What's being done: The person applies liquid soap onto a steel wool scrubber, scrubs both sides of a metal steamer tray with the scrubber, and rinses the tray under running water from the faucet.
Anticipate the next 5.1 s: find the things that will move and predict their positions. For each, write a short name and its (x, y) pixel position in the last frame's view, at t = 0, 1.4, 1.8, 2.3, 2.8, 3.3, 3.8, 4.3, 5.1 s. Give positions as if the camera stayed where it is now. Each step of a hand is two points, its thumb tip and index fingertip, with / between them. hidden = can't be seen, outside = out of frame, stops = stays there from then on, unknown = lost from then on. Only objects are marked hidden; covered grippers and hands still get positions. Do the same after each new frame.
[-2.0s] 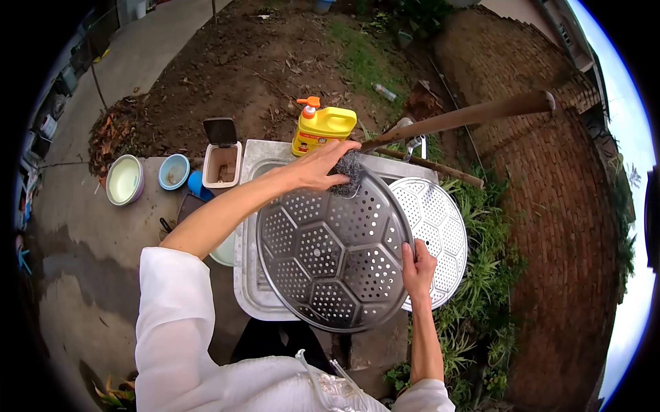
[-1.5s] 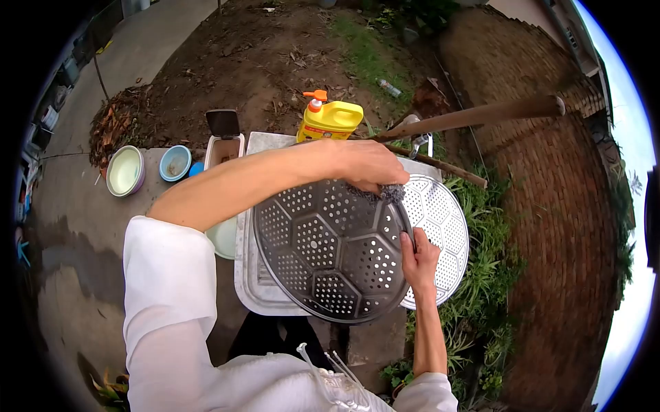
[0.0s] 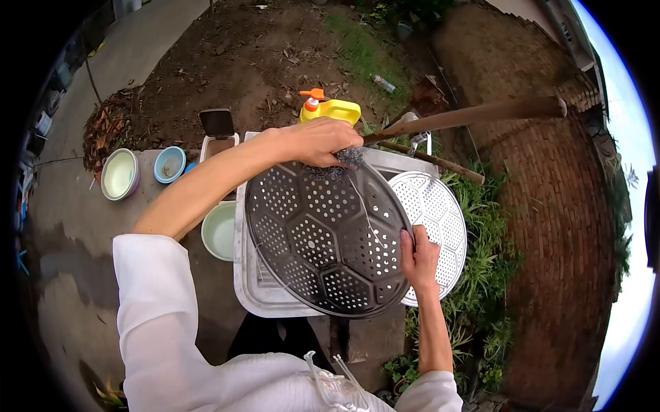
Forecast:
perforated metal steamer tray: (326, 237) (327, 243) (324, 240) (337, 241) (345, 239) (332, 240) (332, 240) (332, 242) (324, 243)
steel wool scrubber: (340, 163) (364, 178) (372, 183) (378, 186) (326, 161) (300, 161) (302, 161) (296, 162) (307, 168)
left hand: (350, 170)/(346, 152) (362, 184)/(365, 169) (358, 180)/(368, 172) (367, 183)/(374, 173) (343, 165)/(335, 150) (323, 163)/(318, 149) (319, 164)/(313, 152) (316, 164)/(312, 150) (327, 176)/(316, 160)
right hand: (401, 232)/(407, 238) (406, 231)/(410, 230) (398, 235)/(402, 232) (411, 242)/(416, 238) (424, 253)/(426, 251) (412, 242)/(416, 241) (410, 241)/(415, 240) (410, 247)/(414, 246) (406, 236)/(411, 235)

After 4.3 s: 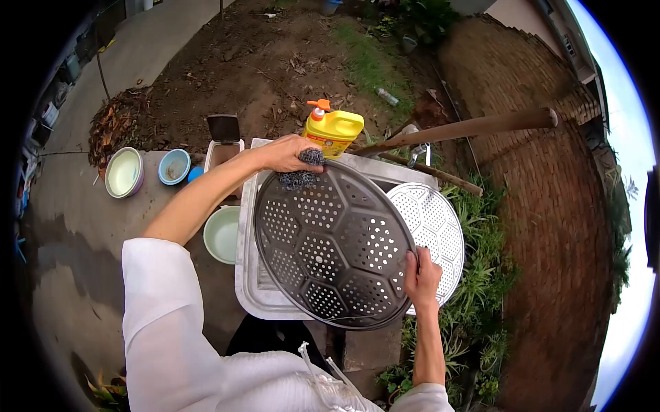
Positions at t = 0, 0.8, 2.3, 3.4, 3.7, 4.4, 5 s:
perforated metal steamer tray: (333, 247) (326, 248) (352, 248) (346, 249) (349, 237) (337, 241) (330, 239)
steel wool scrubber: (302, 170) (312, 175) (340, 164) (396, 236) (392, 203) (387, 212) (355, 268)
left hand: (320, 172)/(317, 159) (331, 183)/(321, 168) (350, 162)/(342, 139) (399, 228)/(395, 220) (390, 195)/(385, 186) (384, 208)/(388, 200) (349, 253)/(353, 245)
right hand: (408, 254)/(411, 253) (404, 243)/(409, 242) (425, 234)/(428, 244) (382, 268)/(390, 250) (381, 267)/(388, 248) (384, 262)/(390, 247) (388, 252)/(388, 242)

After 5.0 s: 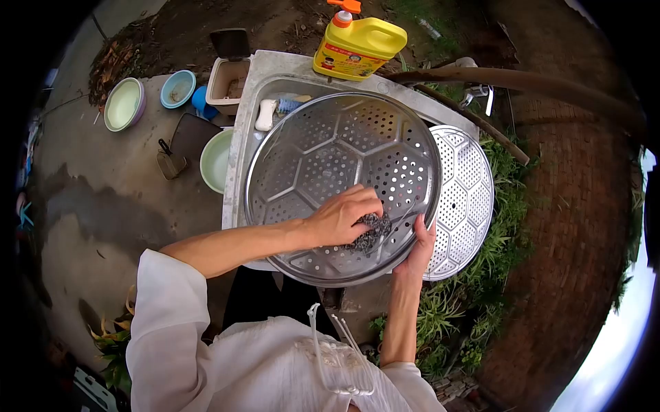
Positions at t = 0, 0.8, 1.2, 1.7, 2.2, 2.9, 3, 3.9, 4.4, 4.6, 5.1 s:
perforated metal steamer tray: (341, 186) (336, 186) (334, 179) (332, 178) (333, 176) (335, 172) (333, 175) (332, 180) (327, 179) (326, 178) (325, 184)
steel wool scrubber: (369, 231) (344, 233) (343, 209) (346, 219) (356, 184) (393, 152) (373, 168) (315, 236) (357, 263) (391, 236) (313, 199)
left hand: (364, 209)/(372, 199) (340, 224)/(345, 213) (333, 200)/(344, 191) (336, 206)/(352, 202) (348, 164)/(361, 158) (387, 137)/(392, 124) (367, 155)/(378, 143) (306, 227)/(326, 230) (347, 248)/(362, 248) (380, 219)/(393, 214) (306, 189)/(316, 175)
right hand: (416, 218)/(417, 203) (413, 218)/(413, 205) (410, 216)/(410, 202) (410, 216)/(411, 198) (388, 228)/(406, 203) (397, 216)/(407, 198) (405, 211)/(409, 194) (421, 221)/(410, 201) (416, 225)/(413, 200) (413, 229)/(410, 202) (374, 226)/(407, 203)

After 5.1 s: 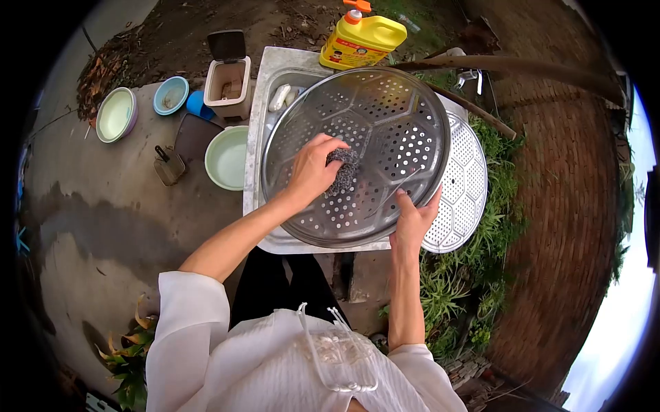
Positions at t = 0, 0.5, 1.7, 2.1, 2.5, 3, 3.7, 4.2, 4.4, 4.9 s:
perforated metal steamer tray: (354, 156) (351, 155) (353, 156) (348, 165) (351, 165) (349, 182) (365, 173) (367, 171) (366, 174) (361, 172)
steel wool scrubber: (342, 171) (336, 206) (310, 198) (326, 198) (316, 171) (303, 175) (426, 167) (398, 212) (429, 201) (348, 192)
left hand: (335, 163)/(344, 149) (327, 199)/(342, 192) (303, 193)/(308, 182) (315, 179)/(326, 177) (310, 171)/(321, 168) (299, 170)/(309, 164) (421, 155)/(432, 150) (389, 202)/(402, 198) (421, 189)/(432, 184) (347, 185)/(349, 174)
right hand: (402, 187)/(425, 167) (417, 184)/(423, 172) (405, 206)/(408, 195) (400, 218)/(404, 210) (389, 223)/(391, 216) (422, 218)/(412, 216) (413, 215)/(422, 199) (409, 216)/(419, 201) (409, 221)/(420, 203) (427, 195)/(423, 189)

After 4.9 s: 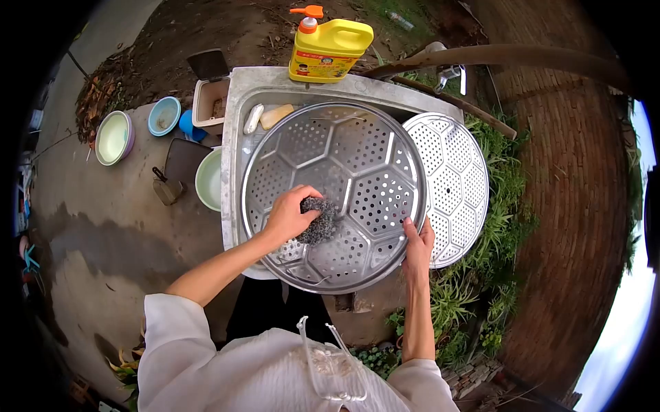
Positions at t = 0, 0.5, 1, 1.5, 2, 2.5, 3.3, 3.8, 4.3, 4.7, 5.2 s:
perforated metal steamer tray: (333, 196) (332, 195) (334, 195) (333, 202) (330, 205) (330, 218) (347, 217) (338, 218) (335, 218) stops
steel wool scrubber: (319, 219) (385, 191) (405, 236) (394, 206) (401, 176) (383, 249) (398, 214) (406, 254) (354, 194) (331, 194) (309, 210)
left hand: (317, 212)/(318, 200) (377, 178)/(387, 167) (397, 219)/(413, 216) (387, 189)/(405, 181) (393, 162)/(402, 147) (372, 235)/(390, 226) (397, 205)/(409, 194) (402, 239)/(408, 238) (360, 176)/(363, 164) (333, 181)/(335, 170) (305, 201)/(309, 187)
right hand: (406, 217)/(404, 210) (397, 240)/(397, 230) (392, 245)/(398, 232) (391, 251)/(393, 239) (387, 256)/(389, 243) (383, 273)/(388, 261) (420, 237)/(418, 231) (403, 254)/(411, 239) (398, 259)/(402, 244) (401, 255)/(405, 242) (406, 254)/(406, 243)

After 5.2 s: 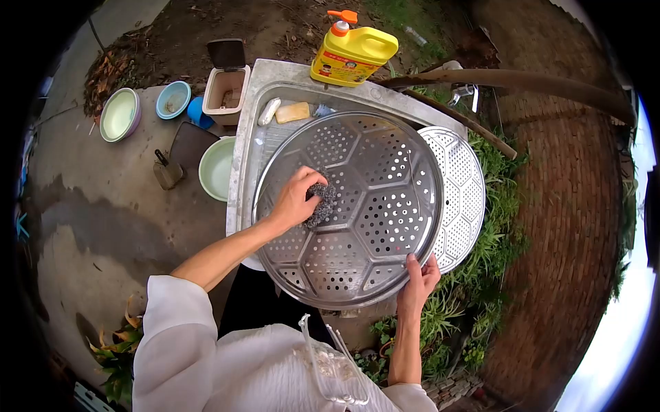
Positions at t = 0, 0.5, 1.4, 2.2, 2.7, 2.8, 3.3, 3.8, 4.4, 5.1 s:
perforated metal steamer tray: (346, 208) (345, 199) (340, 209) (339, 206) (341, 201) (339, 202) (344, 188) (341, 191) (339, 191) (335, 201)
steel wool scrubber: (320, 204) (301, 218) (396, 212) (346, 154) (385, 132) (371, 134) (408, 162) (402, 213) (385, 178) (374, 183)
left hand: (317, 195)/(322, 182) (295, 216)/(305, 207) (392, 198)/(405, 193) (343, 146)/(351, 137) (389, 116)/(398, 95) (377, 126)/(385, 110) (414, 150)/(423, 132) (400, 199)/(414, 196) (382, 169)/(396, 171) (373, 176)/(375, 145)
right hand: (411, 253)/(411, 244) (432, 205)/(425, 205) (420, 221)/(413, 227) (417, 236)/(412, 239) (411, 245)/(406, 247) (411, 253)/(404, 257) (418, 212)/(413, 209) (404, 230)/(410, 215) (401, 234)/(407, 219) (400, 251)/(406, 233)

